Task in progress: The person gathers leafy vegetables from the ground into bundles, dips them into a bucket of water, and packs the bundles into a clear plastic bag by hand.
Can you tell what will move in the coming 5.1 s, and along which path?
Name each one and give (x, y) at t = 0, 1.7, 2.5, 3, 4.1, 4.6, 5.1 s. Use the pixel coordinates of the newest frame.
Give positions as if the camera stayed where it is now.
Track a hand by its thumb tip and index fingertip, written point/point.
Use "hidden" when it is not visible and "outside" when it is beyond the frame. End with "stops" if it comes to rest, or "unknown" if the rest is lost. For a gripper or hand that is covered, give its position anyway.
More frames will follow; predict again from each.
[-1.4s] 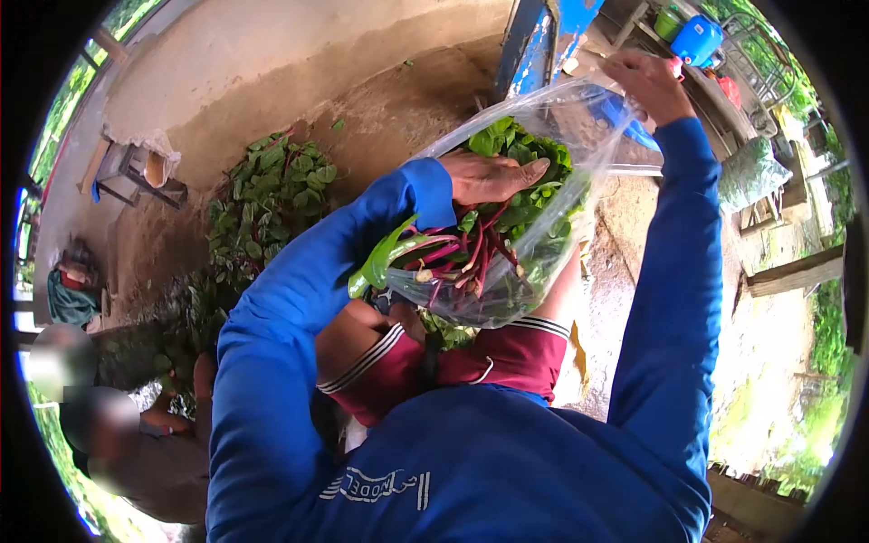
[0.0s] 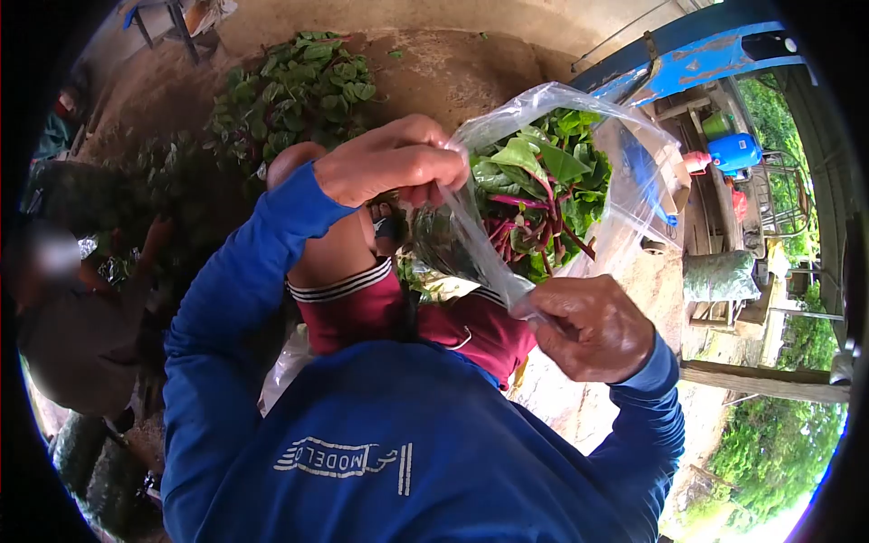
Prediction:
clear plastic bag of greens: (543, 204) (506, 170) (532, 197) stops
bundle of red-stemmed greens: (536, 197) (516, 152) (534, 161) (530, 150) hidden hidden hidden
bundle of red-stemmed greens: hidden hidden hidden hidden (373, 118) (403, 133) (399, 137)
left hand: (443, 166)/(445, 180) (450, 135)/(444, 143) (424, 130)/(438, 153) (226, 120)/(231, 130) (338, 148)/(338, 150) (338, 168)/(318, 176) (328, 164)/(332, 171)
right hand: (543, 318)/(532, 305) (447, 227)/(450, 181) (637, 133)/(649, 108) (356, 182)/(361, 184) (358, 140)/(352, 151) (385, 143)/(381, 154) (379, 148)/(375, 159)

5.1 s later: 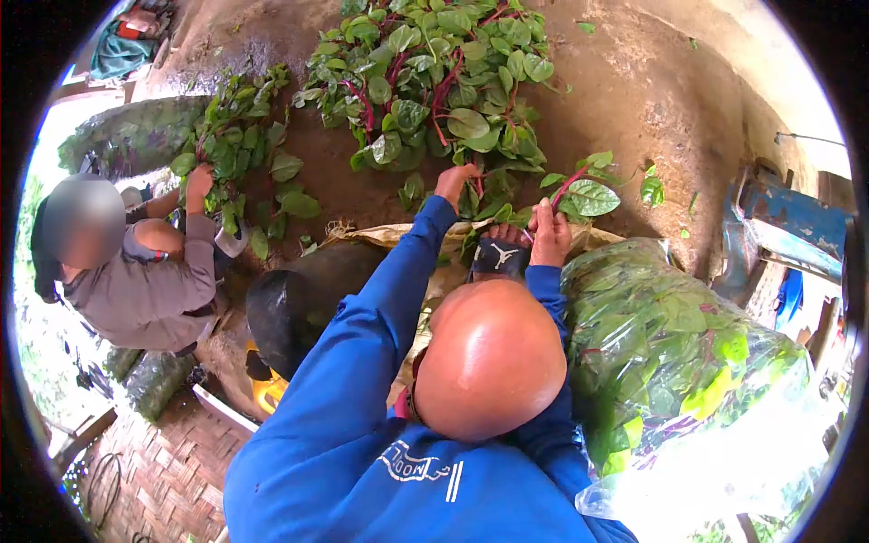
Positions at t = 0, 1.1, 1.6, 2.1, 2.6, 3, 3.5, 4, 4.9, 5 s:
bundle of red-stemmed greens: (578, 190) (573, 176) (579, 141) (510, 138) (526, 156) (547, 178) (553, 185) (555, 185) (541, 183) (542, 180)
left hand: (470, 164)/(475, 171) (455, 107)/(434, 97) (452, 108)/(437, 95) (489, 158)/(482, 167) (512, 171)/(503, 178) (477, 113)/(470, 109) (466, 70)/(454, 69) (481, 80)/(464, 80) (515, 193)/(506, 187) (528, 189)/(521, 190)
right hand: (548, 197)/(538, 206) (540, 188)/(527, 198) (533, 155)/(526, 165) (488, 179)/(498, 172) (490, 196)/(501, 192) (534, 200)/(527, 199) (536, 211)/(529, 211) (532, 210)/(530, 209) (504, 207)/(502, 203) (510, 199)/(507, 203)

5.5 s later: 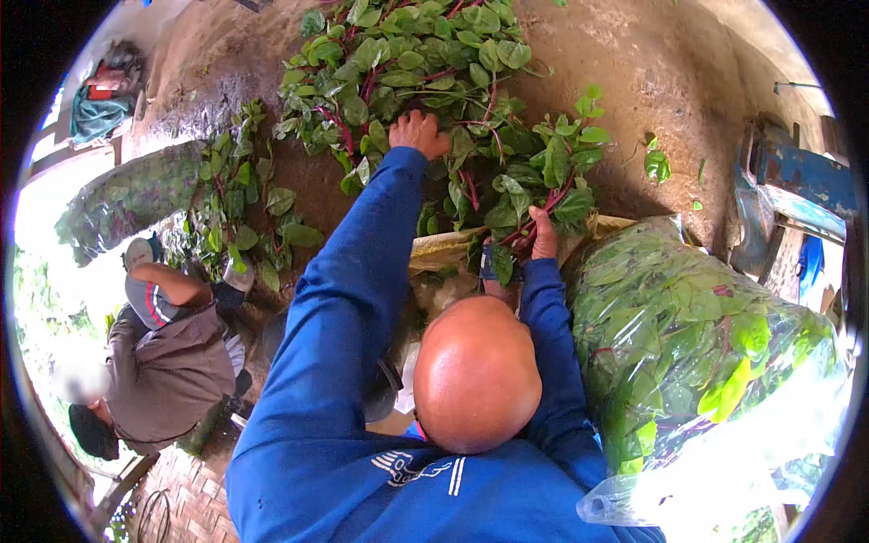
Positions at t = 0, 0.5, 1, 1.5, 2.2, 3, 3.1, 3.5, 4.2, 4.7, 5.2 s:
bundle of red-stemmed greens: (551, 176) (545, 179) (544, 182) (551, 186) (548, 182) (549, 177) (549, 176) (543, 182) (555, 197) stops
left hand: (444, 125)/(432, 118) (415, 98)/(408, 98) (495, 92)/(494, 98) (507, 117)/(506, 121) (508, 119)/(517, 126) (518, 178)/(514, 183) (522, 172)/(526, 165) (469, 112)/(454, 105) (465, 199)/(443, 205) (449, 183)/(430, 196) (337, 180)/(325, 185)
right hand: (534, 205)/(526, 205) (524, 211)/(523, 211) (519, 207)/(521, 214) (514, 214)/(517, 213) (512, 209)/(509, 220) (516, 197)/(524, 209) (527, 198)/(524, 199) (537, 201)/(528, 200) (555, 206)/(546, 202) (561, 209)/(550, 204) (550, 211)/(541, 205)

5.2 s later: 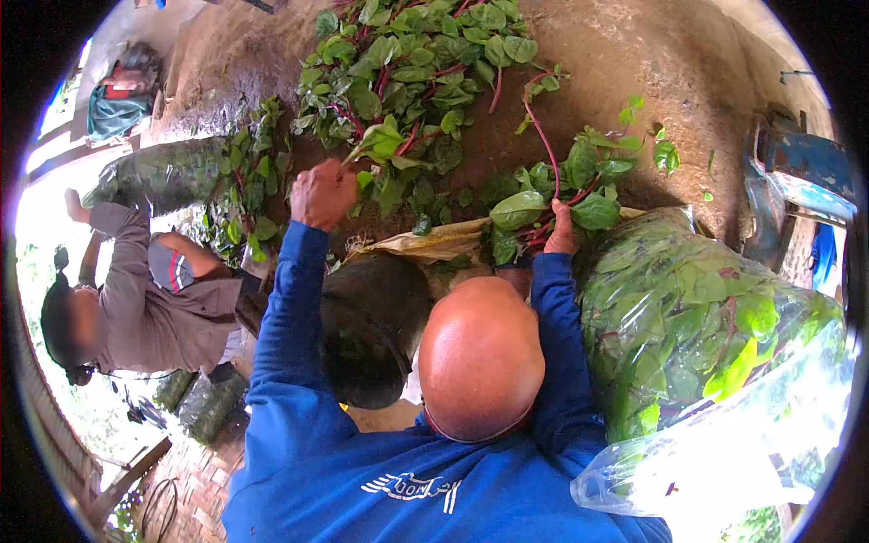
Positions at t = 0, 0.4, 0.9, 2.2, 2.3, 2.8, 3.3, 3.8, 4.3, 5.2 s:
bundle of red-stemmed greens: (563, 190) (554, 178) (542, 166) (553, 171) stops
left hand: (348, 168)/(337, 174) (468, 175)/(464, 159) (506, 217)/(515, 193) (499, 180)/(494, 184) (506, 199)/(497, 200) (520, 217)/(512, 214) (513, 217)/(503, 212) (452, 192)/(445, 190) (509, 155)/(500, 151) (526, 104)/(507, 108)
right hand: (558, 201)/(549, 195) (530, 197)/(527, 196) (532, 196)/(511, 194) (540, 198)/(528, 211) (537, 199)/(526, 212) (538, 202)/(530, 204) (535, 200)/(532, 199) (548, 195)/(544, 196) (537, 195)/(532, 204) (542, 191)/(532, 195)

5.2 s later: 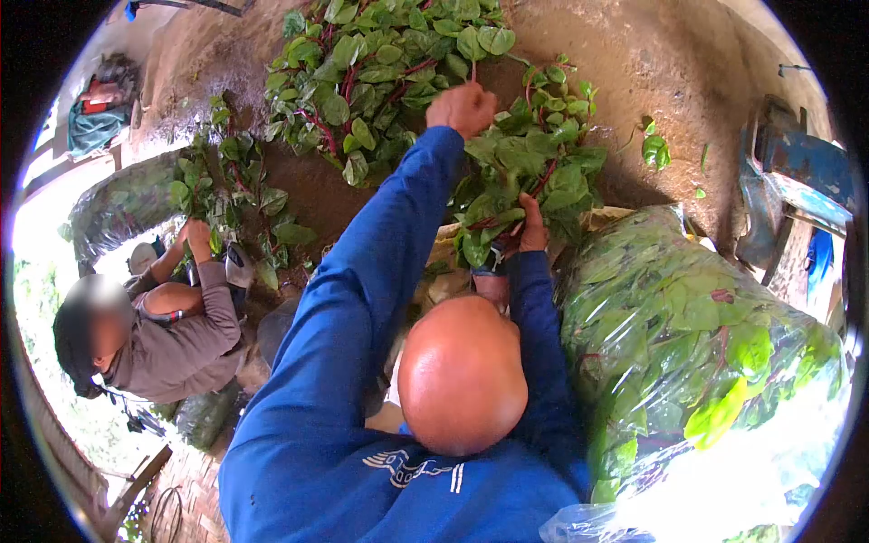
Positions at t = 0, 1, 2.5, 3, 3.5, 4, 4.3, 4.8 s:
bundle of red-stemmed greens: (535, 166) (539, 167) (525, 162) stops
left hand: (502, 101)/(482, 106) (495, 175)/(487, 166) (357, 117)/(346, 99) (488, 179)/(483, 167) (513, 188)/(497, 189) (490, 180)/(486, 176) (452, 100)/(449, 101) (419, 27)/(403, 13)
right hand: (522, 194)/(511, 197) (510, 193)/(510, 202) (518, 186)/(515, 187) (506, 186)/(524, 195) (497, 198)/(512, 189) (490, 209)/(523, 183) (493, 207)/(522, 187) (499, 210)/(519, 195)

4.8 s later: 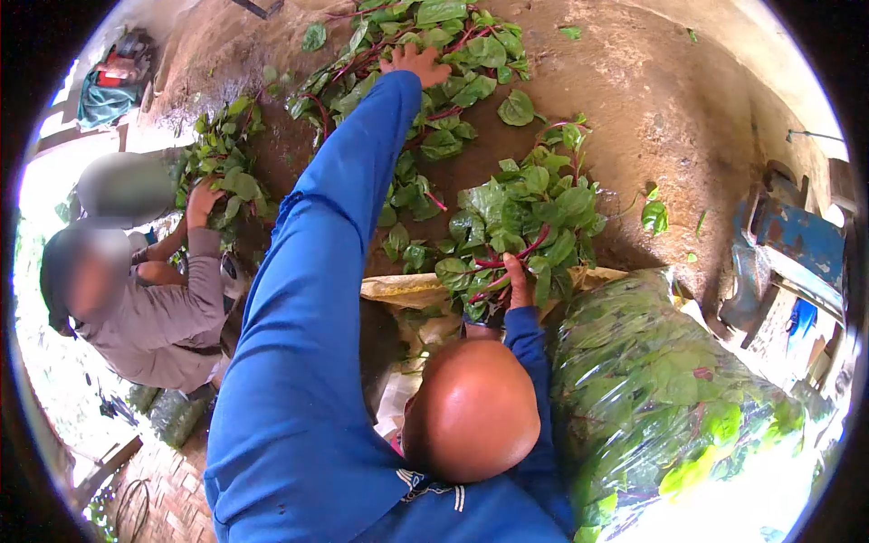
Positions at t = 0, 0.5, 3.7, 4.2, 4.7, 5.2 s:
leafy red-stemmed sprig: hidden hidden (398, 112) (366, 106) (336, 115) (301, 86)
left hand: (446, 68)/(431, 49) (388, 152)/(373, 118) (400, 145)/(385, 126) (328, 120)/(330, 119) (314, 135)/(322, 130) (290, 108)/(298, 95)
right hand: (500, 265)/(520, 250) (498, 262)/(514, 248) (511, 257)/(511, 251) stops

